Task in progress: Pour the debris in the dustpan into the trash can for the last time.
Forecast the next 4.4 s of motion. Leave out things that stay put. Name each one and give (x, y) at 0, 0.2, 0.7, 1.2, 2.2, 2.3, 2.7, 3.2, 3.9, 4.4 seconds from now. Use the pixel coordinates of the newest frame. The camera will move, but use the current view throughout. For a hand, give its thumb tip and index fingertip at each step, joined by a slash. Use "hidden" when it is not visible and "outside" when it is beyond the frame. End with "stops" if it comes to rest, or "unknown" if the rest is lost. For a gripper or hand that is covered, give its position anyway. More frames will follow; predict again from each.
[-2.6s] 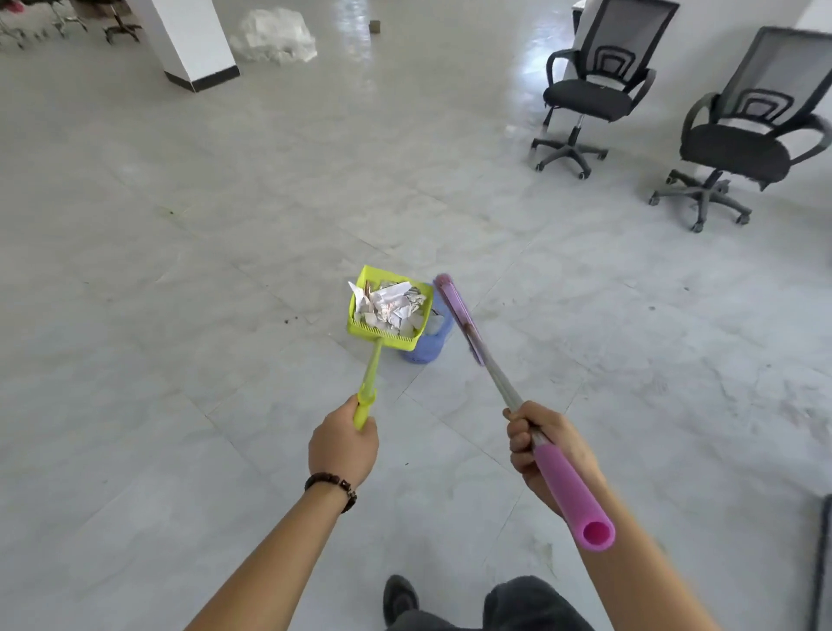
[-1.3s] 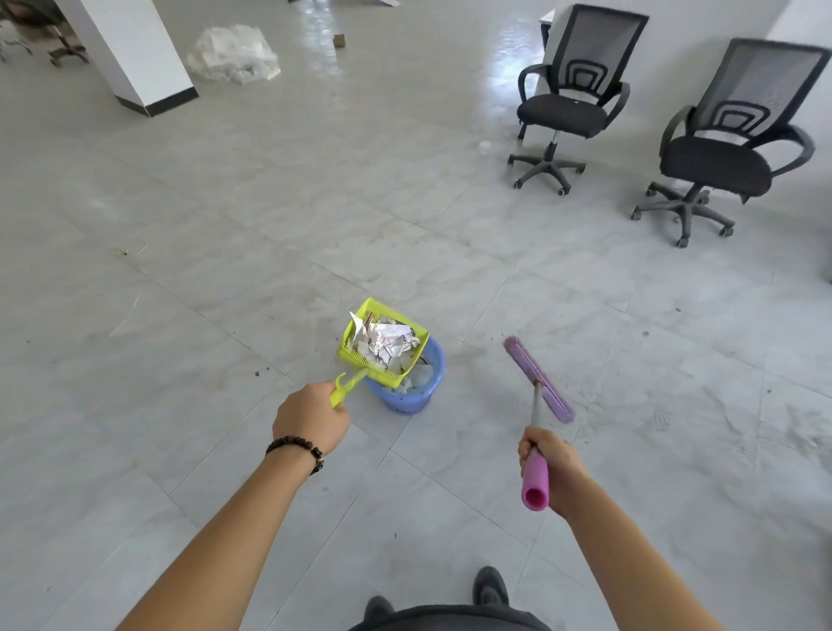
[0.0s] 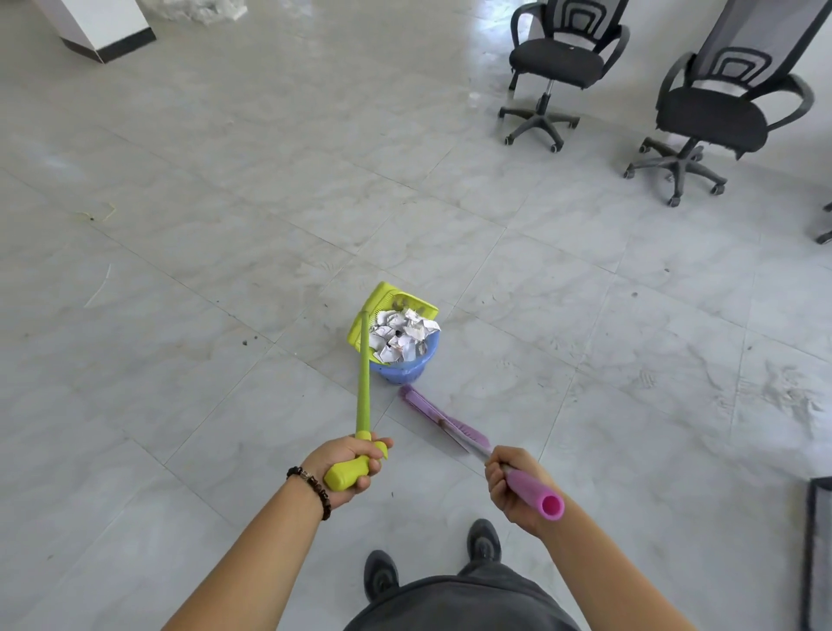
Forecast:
lime green long-handled dustpan: (387, 321) (379, 321) (396, 313) (390, 308) (382, 342) (385, 337) (388, 337) (372, 345) (409, 339) (432, 356)
purple broom with pink grip: (482, 453) (477, 454) (487, 472) (485, 488) (479, 497) (485, 495) (534, 484) (528, 525) (555, 528) (550, 538)
left hand: (379, 457)/(377, 438) (375, 467)/(373, 448) (361, 496)/(370, 484) (363, 526)/(375, 511) (367, 504)/(377, 494) (372, 494)/(381, 484) (391, 485)/(397, 477) (388, 489)/(394, 482) (405, 481)/(417, 473) (418, 501)/(429, 494)
right hand: (487, 462)/(492, 462) (483, 464)/(488, 465) (491, 483)/(493, 487) (488, 506)/(491, 506) (480, 523)/(486, 520) (485, 519)/(494, 515) (533, 520)/(548, 523) (545, 586)/(565, 583) (564, 572)/(594, 579) (557, 593)/(573, 591)

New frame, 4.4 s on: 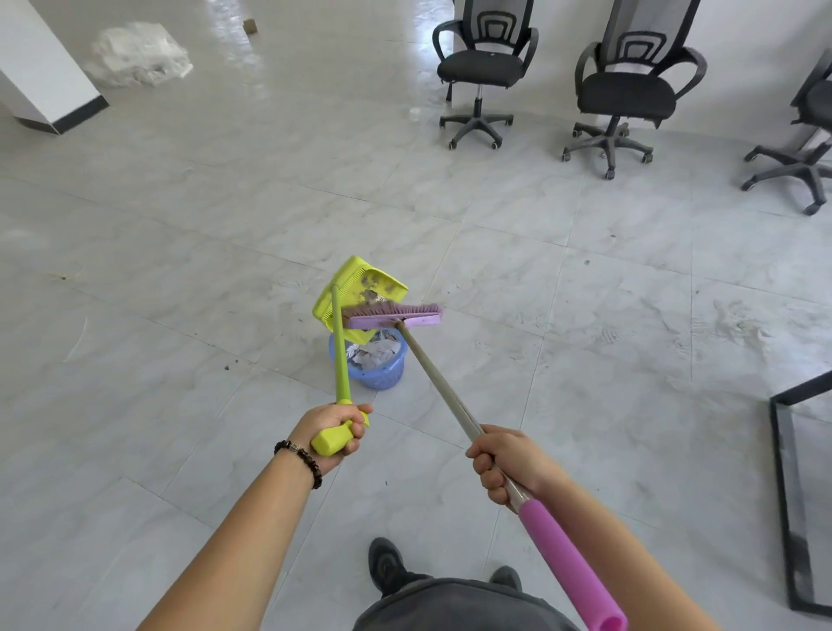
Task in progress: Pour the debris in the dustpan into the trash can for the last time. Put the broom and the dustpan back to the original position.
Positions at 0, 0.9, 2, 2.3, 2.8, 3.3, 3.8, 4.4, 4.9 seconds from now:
lime green long-handled dustpan: (356, 298) (339, 280) (495, 397) (492, 408) (521, 424) (628, 315) (701, 175) outside outside
purple broom with pink grip: (463, 416) (459, 406) (591, 475) (643, 455) (660, 430) (761, 333) (828, 172) outside outside
left hand: (363, 421)/(371, 413) (354, 391)/(362, 381) (477, 390)/(477, 398) (479, 405)/(478, 410) (479, 399)/(478, 403) (565, 276)/(559, 268) (705, 132)/(698, 132) outside outside
right hand: (475, 459)/(482, 449) (472, 442)/(492, 435) (598, 459)/(583, 457) (661, 470)/(651, 431) (655, 407)/(655, 421) (782, 284)/(767, 310) outside outside outside

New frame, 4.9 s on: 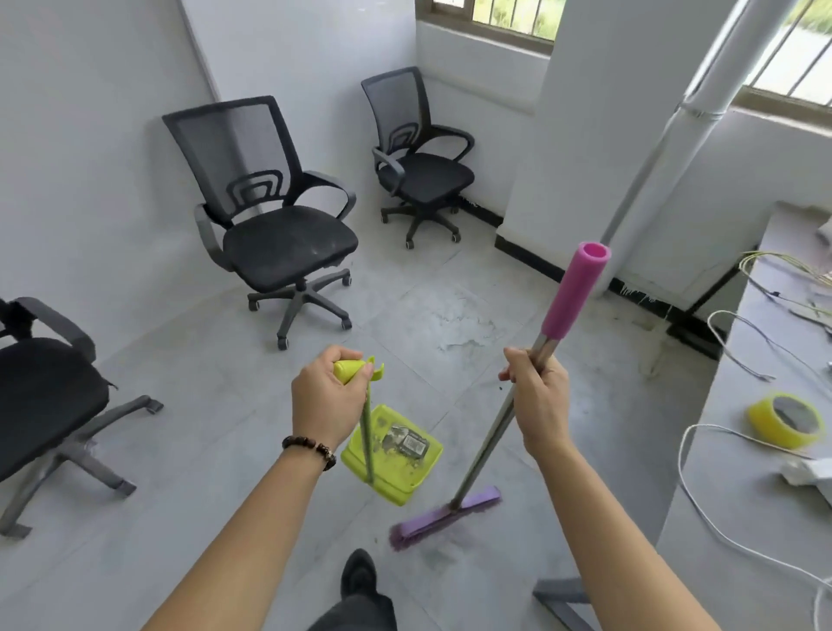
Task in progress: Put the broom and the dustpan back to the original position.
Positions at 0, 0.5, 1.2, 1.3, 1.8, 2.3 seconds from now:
lime green long-handled dustpan: (391, 454) (465, 237) (526, 129) (528, 126) (550, 133) (565, 145)
purple broom with pink grip: (514, 403) (550, 226) (570, 128) (574, 123) (597, 105) (599, 114)
left hand: (371, 364)/(363, 365) (475, 186)/(468, 185) (522, 109)/(521, 105) (532, 111)/(531, 108) (564, 119)/(566, 123) (582, 122)/(586, 120)
right hand: (508, 349)/(507, 365) (562, 195)/(559, 208) (582, 113)/(580, 115) (586, 112)/(585, 113) (605, 94)/(600, 106) (604, 107)/(601, 115)

